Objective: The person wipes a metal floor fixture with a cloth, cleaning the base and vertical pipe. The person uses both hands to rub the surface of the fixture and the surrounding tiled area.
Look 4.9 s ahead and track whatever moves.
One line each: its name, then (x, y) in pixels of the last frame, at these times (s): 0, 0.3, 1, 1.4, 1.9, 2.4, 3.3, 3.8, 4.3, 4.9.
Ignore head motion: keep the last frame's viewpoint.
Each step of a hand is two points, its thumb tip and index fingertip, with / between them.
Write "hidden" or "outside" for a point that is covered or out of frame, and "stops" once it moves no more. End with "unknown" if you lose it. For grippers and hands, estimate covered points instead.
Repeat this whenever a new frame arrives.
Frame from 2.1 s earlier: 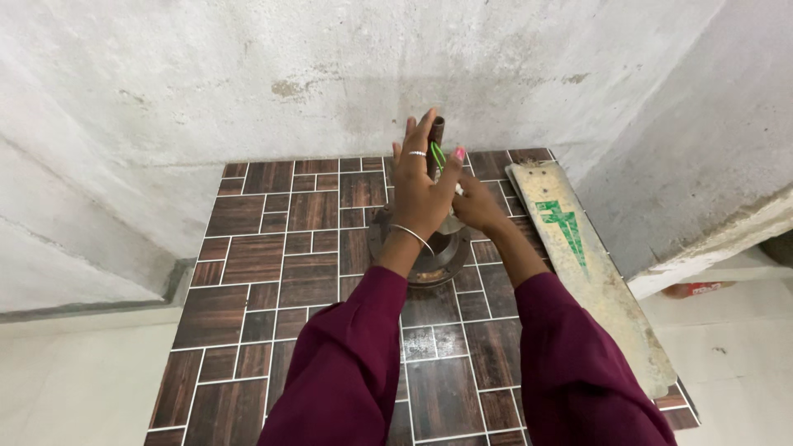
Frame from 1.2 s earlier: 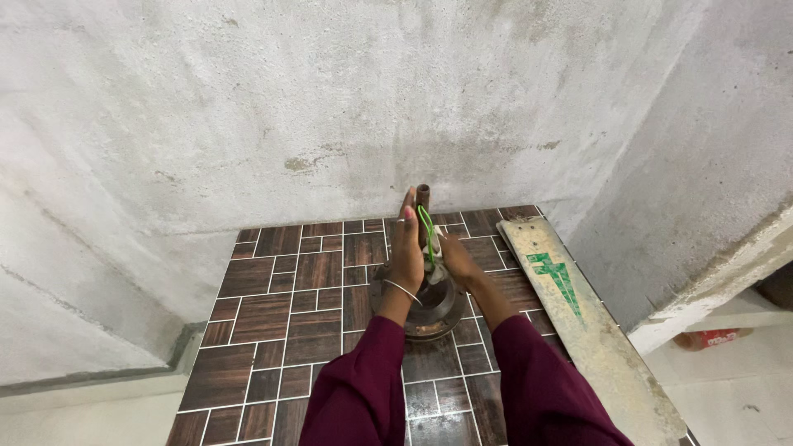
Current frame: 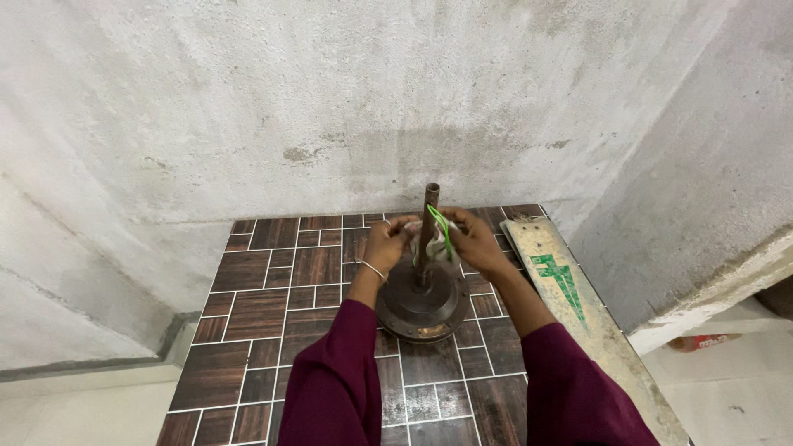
off-white cleaning cloth: (434, 240) (444, 180) (440, 184) (438, 181) (439, 179) (440, 175) (441, 192) (439, 250) (444, 219) (438, 241)
left hand: (414, 224)/(417, 221) (418, 175)/(416, 166) (414, 179)/(414, 171) (411, 190)/(425, 164) (416, 190)/(424, 169) (419, 175)/(424, 167) (416, 196)/(421, 181) (417, 239)/(420, 225) (419, 222)/(423, 203) (415, 245)/(417, 228)
right hand: (443, 226)/(434, 216) (458, 168)/(451, 159) (453, 173)/(442, 167) (441, 180)/(438, 174) (445, 173)/(440, 177) (449, 165)/(436, 174) (456, 186)/(443, 177) (450, 236)/(440, 235) (452, 212)/(442, 200) (444, 236)/(439, 226)

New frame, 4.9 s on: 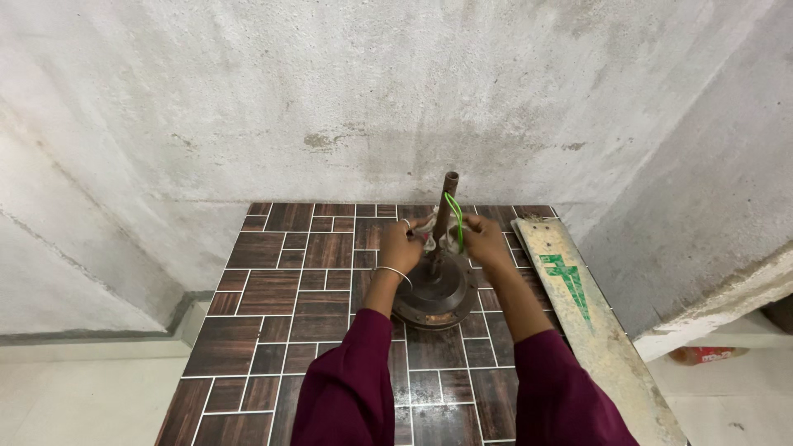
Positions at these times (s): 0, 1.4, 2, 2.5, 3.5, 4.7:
off-white cleaning cloth: (446, 233) (443, 253) (453, 217) (461, 170) (471, 274) (423, 277)
left hand: (423, 235)/(427, 219) (417, 254)/(422, 244) (421, 212)/(429, 198) (430, 176)/(434, 156) (414, 269)/(413, 245) (420, 306)/(424, 283)
right hand: (453, 228)/(448, 219) (450, 247)/(442, 244) (464, 215)/(465, 202) (481, 176)/(483, 160) (477, 279)/(489, 271) (435, 317)/(433, 290)

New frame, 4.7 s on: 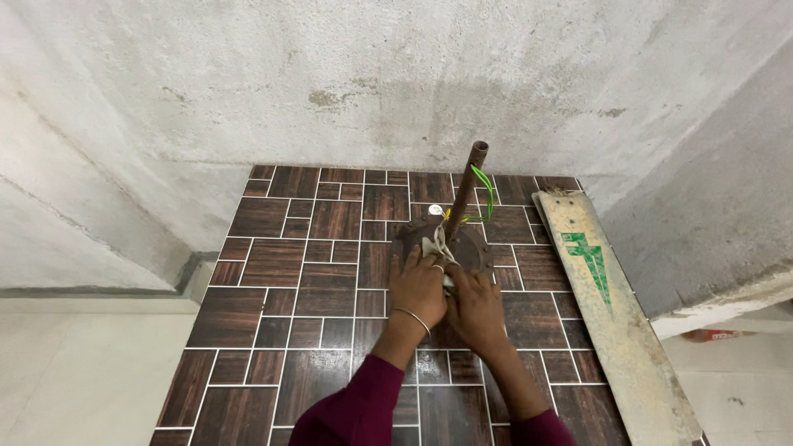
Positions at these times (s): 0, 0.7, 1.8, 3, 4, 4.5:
off-white cleaning cloth: (440, 254) (451, 253) (452, 272) (430, 268) (497, 248) (490, 262)
left hand: (435, 284)/(440, 260) (469, 296)/(462, 268) (457, 312)/(434, 268) (426, 323)/(417, 287) (470, 303)/(455, 264) (483, 318)/(467, 277)
right hand: (450, 297)/(450, 268) (468, 282)/(463, 256) (472, 289)/(459, 265) (432, 300)/(424, 277) (460, 251)/(458, 230) (479, 271)/(481, 254)

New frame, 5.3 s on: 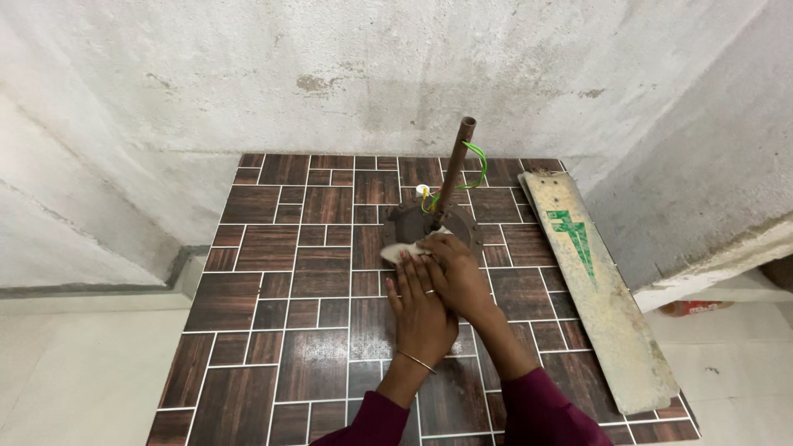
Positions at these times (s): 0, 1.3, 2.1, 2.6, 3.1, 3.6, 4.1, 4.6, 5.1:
off-white cleaning cloth: (415, 249) (411, 207) (408, 246) (419, 254) (415, 222) (410, 249) (408, 247) (418, 259) (417, 256)
left hand: (450, 305)/(420, 259) (388, 240)/(393, 213) (399, 281)/(403, 262) (400, 277)/(399, 262) (432, 251)/(400, 213) (398, 272)/(400, 241) (402, 279)/(400, 245) (404, 284)/(403, 252) (403, 285)/(403, 252)
right hand: (430, 261)/(423, 246) (402, 231)/(400, 210) (423, 281)/(410, 257) (435, 279)/(434, 258) (433, 183)/(439, 191) (433, 186)/(441, 197) (425, 230)/(439, 228) (435, 234)/(438, 226) (424, 231)/(442, 230)

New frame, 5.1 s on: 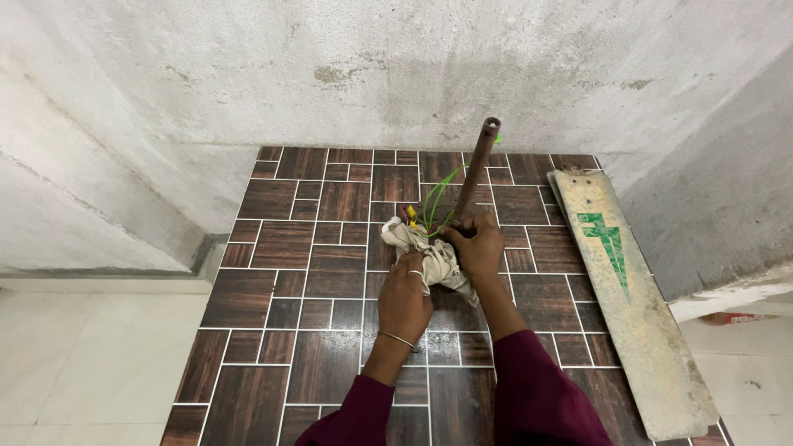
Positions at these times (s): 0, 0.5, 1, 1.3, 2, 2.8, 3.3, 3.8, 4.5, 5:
off-white cleaning cloth: (432, 258) (448, 232) (445, 235) (449, 237) (444, 238) (443, 239) (445, 234) (443, 246) (439, 236) (441, 234)
left hand: (418, 287)/(419, 253) (461, 253)/(437, 212) (438, 240)/(440, 215) (457, 294)/(448, 244) (477, 286)/(446, 237) (469, 292)/(435, 241) (454, 277)/(429, 213) (467, 300)/(423, 231) (424, 309)/(410, 241) (419, 297)/(402, 231)
right hand: (441, 230)/(461, 230) (475, 230)/(478, 217) (471, 231)/(479, 217) (458, 267)/(474, 248) (446, 134)/(475, 125) (485, 240)/(500, 223) (457, 251)/(486, 233) (468, 240)/(479, 214) (418, 256)/(414, 233) (415, 258)/(411, 230)

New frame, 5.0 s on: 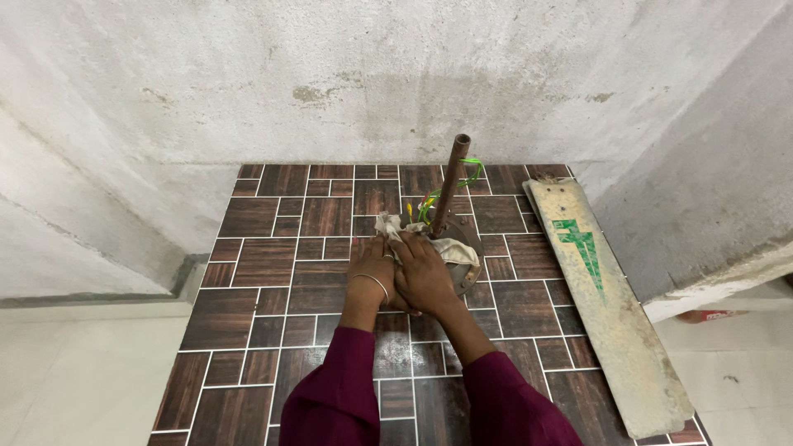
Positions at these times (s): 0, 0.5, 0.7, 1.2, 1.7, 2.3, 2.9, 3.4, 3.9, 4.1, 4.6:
off-white cleaning cloth: (425, 244) (420, 247) (421, 254) (413, 254) (404, 240) (405, 250) (414, 260) (405, 247) (405, 247) (405, 248) (407, 258)
left hand: (406, 307)/(387, 242) (427, 325)/(396, 259) (425, 333)/(396, 269) (421, 338)/(383, 272) (418, 321)/(385, 247) (436, 340)/(390, 263) (448, 344)/(409, 289) (412, 317)/(392, 276) (419, 318)/(389, 254) (423, 319)/(388, 250) (439, 332)/(402, 283)
right hand: (400, 268)/(395, 241) (414, 281)/(401, 257) (418, 291)/(405, 266) (394, 283)/(382, 252) (398, 269)/(386, 241) (395, 274)/(387, 255) (414, 293)/(402, 266) (396, 269)/(391, 235) (397, 270)/(390, 240) (401, 273)/(390, 242) (404, 288)/(398, 263)

